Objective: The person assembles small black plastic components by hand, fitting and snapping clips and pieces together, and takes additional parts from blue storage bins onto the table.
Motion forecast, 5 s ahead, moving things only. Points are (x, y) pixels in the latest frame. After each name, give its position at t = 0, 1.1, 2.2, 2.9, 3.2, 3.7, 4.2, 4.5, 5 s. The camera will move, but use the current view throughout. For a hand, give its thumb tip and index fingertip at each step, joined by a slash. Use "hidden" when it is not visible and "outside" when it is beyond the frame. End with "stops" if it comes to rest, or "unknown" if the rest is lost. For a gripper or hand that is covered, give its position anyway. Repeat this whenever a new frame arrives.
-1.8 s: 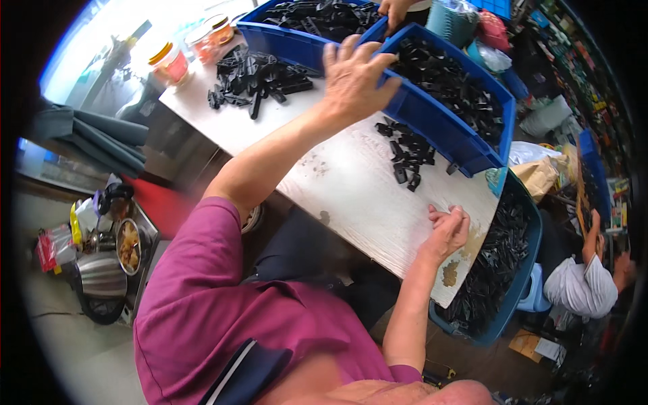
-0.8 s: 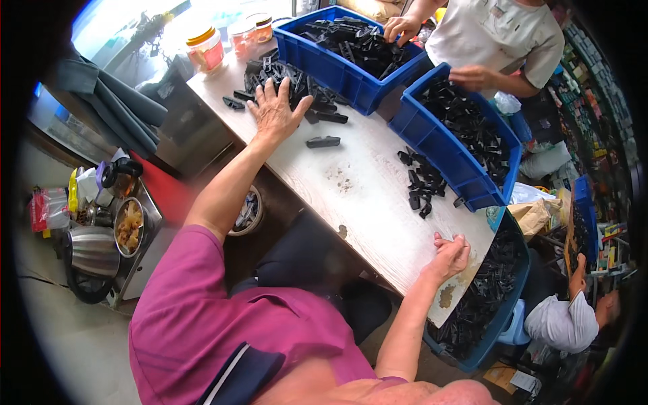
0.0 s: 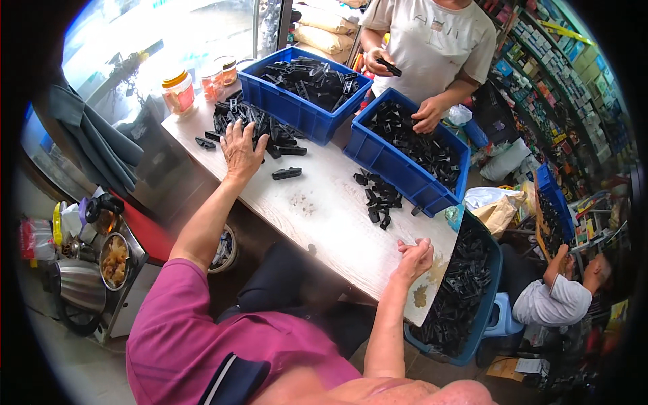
handful of small black clips: hidden hidden hidden hidden (428, 126) (421, 136) (388, 188) stops
left hand: (265, 137)/(252, 122) (413, 147)/(411, 120) (416, 159)/(430, 148) (429, 145)/(431, 128) (431, 136)/(429, 120) (425, 145)/(421, 122) (381, 205)/(394, 188) (388, 199)/(395, 172) (413, 132)/(411, 108)

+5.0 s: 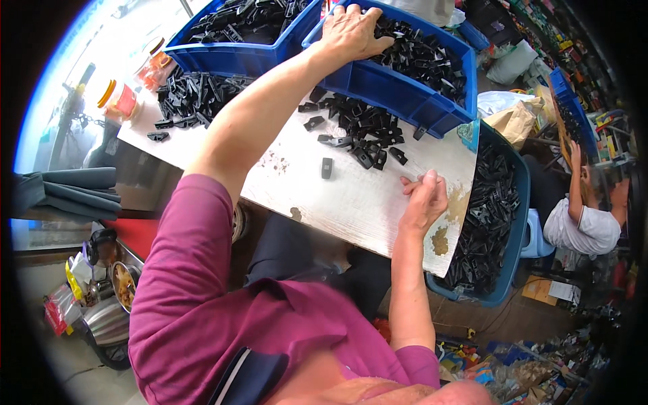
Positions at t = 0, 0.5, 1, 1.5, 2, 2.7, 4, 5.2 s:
handful of small black clips: hidden hidden hidden (387, 40) (388, 24) (371, 110) (342, 121) hidden
left hand: (389, 36)/(378, 8) (384, 46)/(377, 23) (380, 52)/(391, 34) (380, 52)/(390, 37) (395, 36)/(395, 19) (377, 123)/(386, 106) (352, 150)/(357, 154) (374, 189)/(390, 179)
right hand: (432, 173)/(420, 183) (430, 172)/(419, 184) (432, 173)/(420, 185) (430, 173)/(419, 186) (431, 173)/(419, 185) (431, 170)/(420, 181) (418, 167)/(415, 169) (379, 189)/(374, 186)

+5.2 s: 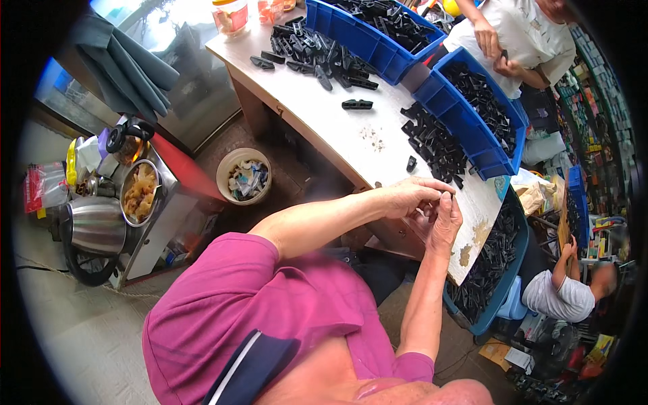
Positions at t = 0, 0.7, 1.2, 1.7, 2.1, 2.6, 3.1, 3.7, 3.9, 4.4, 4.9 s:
long black plastic piece: (356, 104) (356, 104) (356, 104) (356, 104) (356, 104) (356, 104) (367, 104) (388, 134) (412, 179) (417, 191) (427, 201)
small black plastic clip: hidden (441, 194) (441, 196) (444, 196) (424, 191) (418, 180) (423, 189) (430, 188) (433, 189) (428, 188) (432, 193)
left hand: (443, 194)/(452, 193) (433, 193)/(445, 192) (434, 195)/(443, 195) (436, 202)/(449, 193) (428, 183)/(427, 189) (421, 188)/(425, 191) (369, 100)/(361, 94) (381, 141)/(376, 135) (403, 173)/(399, 173) (413, 176)/(407, 183) (427, 186)/(421, 192)
right hand: (446, 195)/(438, 193) (442, 195)/(428, 199) (441, 194)/(431, 188) (438, 196)/(430, 202) (426, 190)/(419, 199) (423, 185)/(411, 192) (435, 187)/(420, 204) (440, 188)/(425, 201) (442, 190)/(426, 197) (440, 190)/(422, 194) (440, 194)/(427, 200)

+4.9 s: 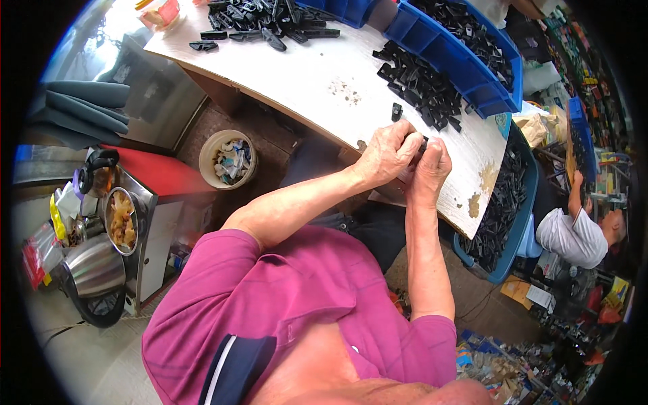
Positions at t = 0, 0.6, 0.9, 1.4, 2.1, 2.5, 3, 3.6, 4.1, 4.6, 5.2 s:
long black plastic piece: (420, 151) (499, 177) hidden hidden hidden hidden hidden hidden hidden hidden hidden
small black plastic clip: (424, 142) (503, 181) hidden hidden hidden hidden hidden hidden hidden hidden hidden
small black plastic clip: (396, 111) (410, 113) (417, 113) (433, 144) (426, 140) (428, 134) (399, 131) (415, 142) (423, 140) stops
long black plastic piece: (273, 39) (273, 39) (273, 39) (273, 39) (325, 66) (374, 96) (374, 96) (378, 94) (382, 93) (396, 134) (408, 142)
long black plastic piece: (202, 46) (202, 46) (202, 46) (202, 46) (277, 57) (306, 63) (299, 66) stops
long black plastic piece: hidden hidden hidden hidden (293, 54) (334, 62) stops
left hand: (417, 135)/(411, 142) (393, 103)/(398, 100) (419, 118)/(427, 104) (400, 125)/(410, 107) (268, 59)/(276, 47) (305, 68)/(303, 56) (384, 127)/(401, 111) (392, 108)/(391, 94) (389, 104)/(384, 93) (395, 123)/(389, 123) (407, 128)/(402, 132)
right hand: (433, 141)/(420, 150) (516, 182)/(501, 181) (465, 140)/(448, 142) (444, 137)/(429, 141) (430, 132)/(425, 141) (429, 134)/(423, 137) (401, 130)/(396, 132) (425, 134)/(410, 147) (435, 137)/(418, 145) (437, 137)/(420, 143) (433, 142)/(420, 148)

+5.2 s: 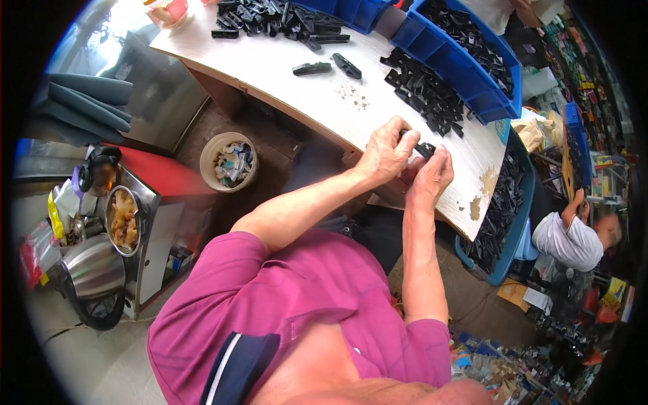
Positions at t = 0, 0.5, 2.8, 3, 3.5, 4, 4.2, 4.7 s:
long black plastic piece: (312, 69) (312, 69) (384, 108) (382, 109) (377, 108) (377, 108) (377, 108) (389, 107)
small black plastic clip: hidden hidden hidden hidden (480, 129) (414, 146) (414, 145) (432, 141)
left hand: (417, 135)/(412, 138) (428, 142)/(420, 141) (378, 115)/(382, 98) (377, 116)/(378, 98) (367, 101)/(376, 86) (410, 146)/(413, 140) (406, 143)/(408, 138) (377, 114)/(376, 102)
right hand: (441, 148)/(428, 154) (441, 147)/(427, 152) (470, 111)/(474, 124) (470, 112)/(473, 126) (482, 121)/(476, 131) (419, 144)/(415, 149) (423, 137)/(416, 149) (441, 139)/(427, 150)

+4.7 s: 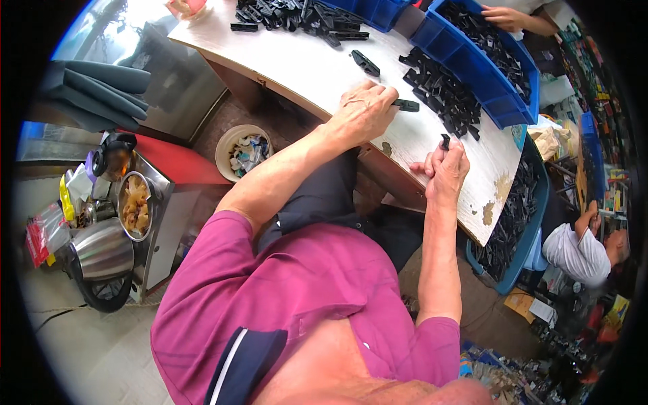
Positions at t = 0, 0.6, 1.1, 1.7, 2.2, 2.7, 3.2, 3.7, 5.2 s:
long black plastic piece: (404, 104) (433, 141) (444, 146) (506, 171) hidden hidden hidden hidden hidden
long black plastic piece: (366, 63) (366, 63) (366, 63) (371, 67) (394, 78) (397, 84) (383, 81) (383, 81) (433, 137)
small black plastic clip: (446, 141) (446, 142) (447, 145) (510, 174) hidden hidden hidden hidden hidden
small black plastic clip: hidden hidden hidden hidden hidden (466, 133) (471, 138) (433, 125) (445, 135)
left hand: (392, 111)/(391, 100) (425, 130)/(421, 132) (442, 144)/(436, 145) (364, 66)/(374, 52) (384, 80)/(390, 69) (387, 85)/(388, 79) (397, 83)/(395, 72) (429, 130)/(426, 125) (429, 127)/(424, 128)
right hand: (455, 139)/(441, 149) (457, 142)/(443, 150) (457, 146)/(444, 154) (522, 176)/(506, 176) (469, 126)/(470, 142) (468, 128)/(466, 140) (473, 129)/(468, 141) (439, 126)/(432, 129) (457, 137)/(444, 144)

